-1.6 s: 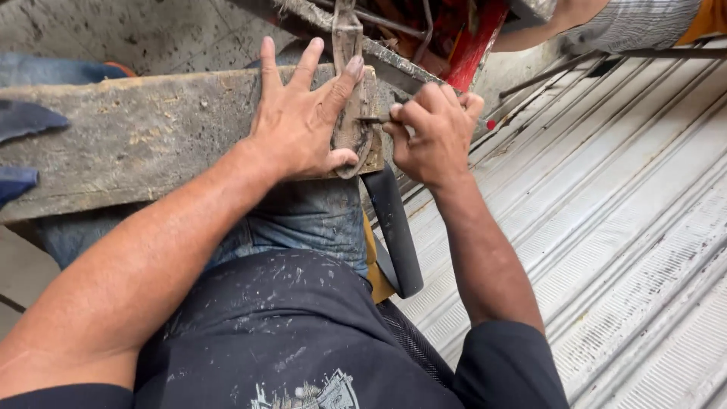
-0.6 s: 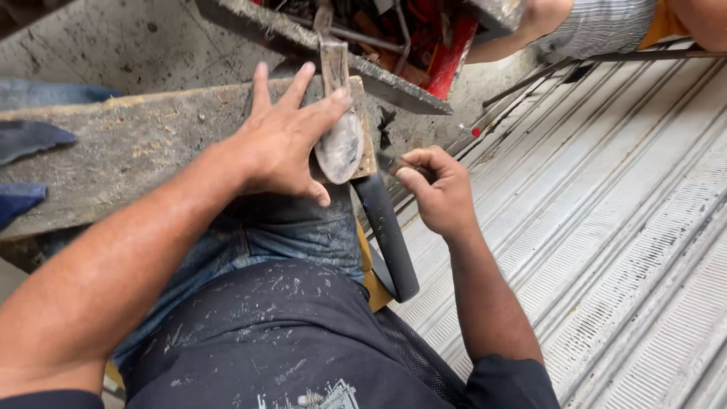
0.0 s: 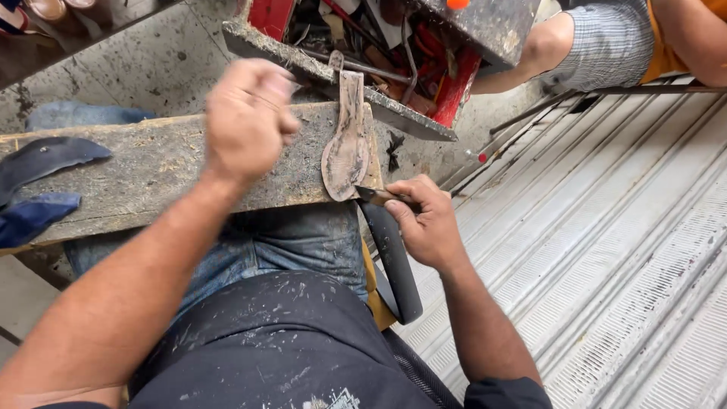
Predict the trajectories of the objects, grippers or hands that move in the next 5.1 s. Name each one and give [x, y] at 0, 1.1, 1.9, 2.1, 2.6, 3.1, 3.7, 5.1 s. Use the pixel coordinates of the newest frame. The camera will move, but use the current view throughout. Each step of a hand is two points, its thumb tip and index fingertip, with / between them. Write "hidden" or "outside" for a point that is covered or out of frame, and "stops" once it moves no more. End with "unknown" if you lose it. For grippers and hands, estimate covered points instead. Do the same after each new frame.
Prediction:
worn tan shoe sole: [349, 136] [347, 131] [346, 128] [348, 134] [348, 132] [350, 130] [328, 124] [331, 190]
short wooden-handled knife: [383, 198] [377, 140] [368, 231] [400, 190] [411, 172] [401, 91] [360, 111] [382, 194]
left hand: [280, 75]/[290, 80] [347, 182]/[352, 86] [331, 219]/[355, 104] [337, 194]/[352, 118] [98, 8]/[126, 15] [343, 199]/[345, 176] [343, 196]/[342, 192] [330, 171]/[332, 144]
right hand: [389, 200]/[386, 190] [381, 133]/[379, 142] [364, 234]/[363, 232] [406, 194]/[406, 185] [404, 187]/[415, 165] [380, 104]/[393, 86] [353, 135]/[356, 106] [372, 204]/[386, 193]

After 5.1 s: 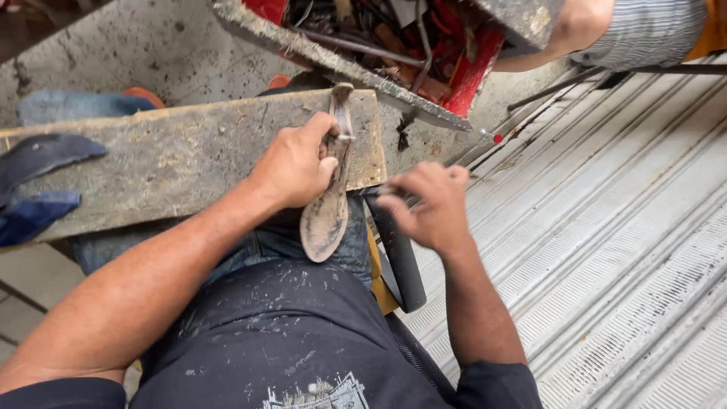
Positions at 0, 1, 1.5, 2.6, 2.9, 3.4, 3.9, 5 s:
short wooden-handled knife: [386, 191] [362, 111] [356, 111] [352, 137] [350, 141] [349, 153] [350, 139] [354, 143]
left hand: [333, 164]/[335, 135] [334, 149]/[338, 97] [334, 149]/[337, 97] [338, 156]/[334, 97] [336, 154]/[336, 97] [331, 158]/[339, 95] [332, 166]/[340, 101] [330, 184]/[341, 103]
right hand: [375, 202]/[391, 189] [351, 114]/[375, 121] [353, 114]/[371, 118] [343, 131]/[369, 137] [343, 135]/[368, 140] [352, 141]/[365, 151] [346, 134]/[370, 144] [347, 147]/[366, 149]

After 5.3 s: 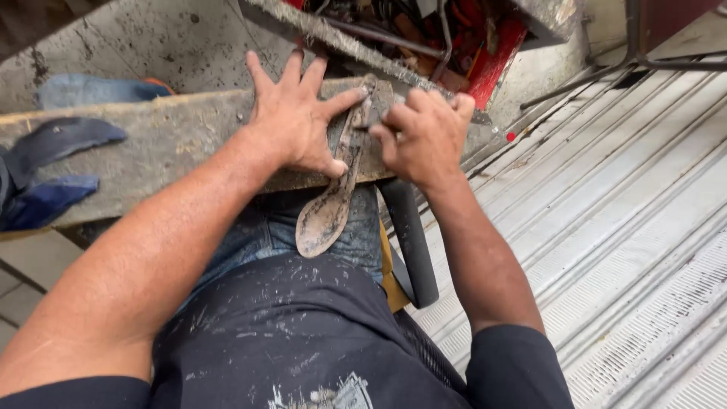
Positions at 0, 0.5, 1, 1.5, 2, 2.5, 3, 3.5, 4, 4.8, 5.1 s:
worn tan shoe sole: [344, 176] [341, 176] [344, 171] [345, 171] [345, 175] [353, 171] [362, 171] [358, 108] [355, 111] [357, 124] [365, 114]
short wooden-handled knife: [376, 127] [363, 141] [364, 145] [376, 170] [367, 159] [420, 159] [438, 156] [434, 152] [379, 86] [388, 145] [426, 182]
left hand: [348, 174]/[361, 93] [346, 180]/[361, 96] [346, 177]/[361, 96] [347, 179]/[361, 96] [341, 191]/[364, 99] [375, 121]/[373, 87] [325, 49]/[331, 45] [361, 123]/[353, 86] [367, 138]/[345, 77] [363, 184]/[350, 82] [363, 161]/[354, 66]
right hand: [371, 123]/[392, 126] [362, 135]/[382, 141] [357, 142]/[382, 149] [369, 165]/[386, 165] [363, 158]/[386, 167] [427, 164]/[424, 154] [442, 161]/[440, 152] [433, 156]/[438, 145] [378, 90]/[386, 79] [392, 142]/[398, 143] [423, 187]/[429, 183]

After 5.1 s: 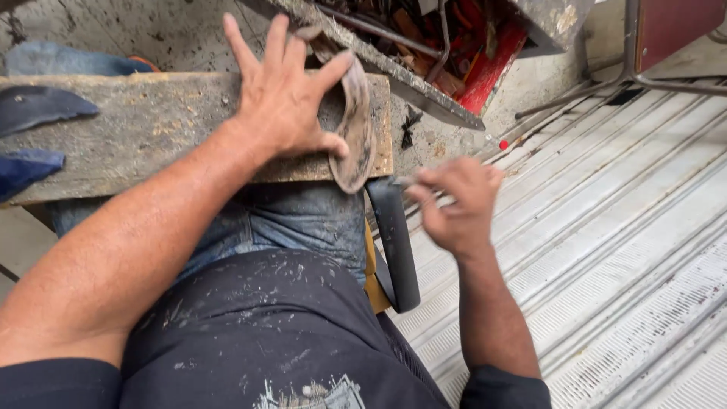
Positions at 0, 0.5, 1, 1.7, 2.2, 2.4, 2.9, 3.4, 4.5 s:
worn tan shoe sole: [356, 108] [347, 89] [345, 88] [346, 85] [345, 82] [345, 93] [348, 82] [339, 108] [376, 185]
short wooden-handled knife: [412, 182] [388, 126] [378, 160] [371, 121] [358, 157] [357, 143] [386, 200] [347, 182] hidden
left hand: [350, 156]/[347, 56] [357, 167]/[351, 90] [352, 174]/[348, 93] [353, 175]/[350, 89] [348, 176]/[348, 92] [351, 180]/[350, 96] [336, 201]/[350, 98] [343, 138]/[338, 143] [387, 150]/[400, 121]
right hand: [409, 187]/[415, 184] [387, 132]/[399, 122] [382, 164]/[388, 160] [377, 115]/[383, 127] [370, 151]/[368, 154] [366, 132]/[371, 144] [384, 204]/[393, 200] [354, 197]/[356, 180] [396, 155]/[393, 135]

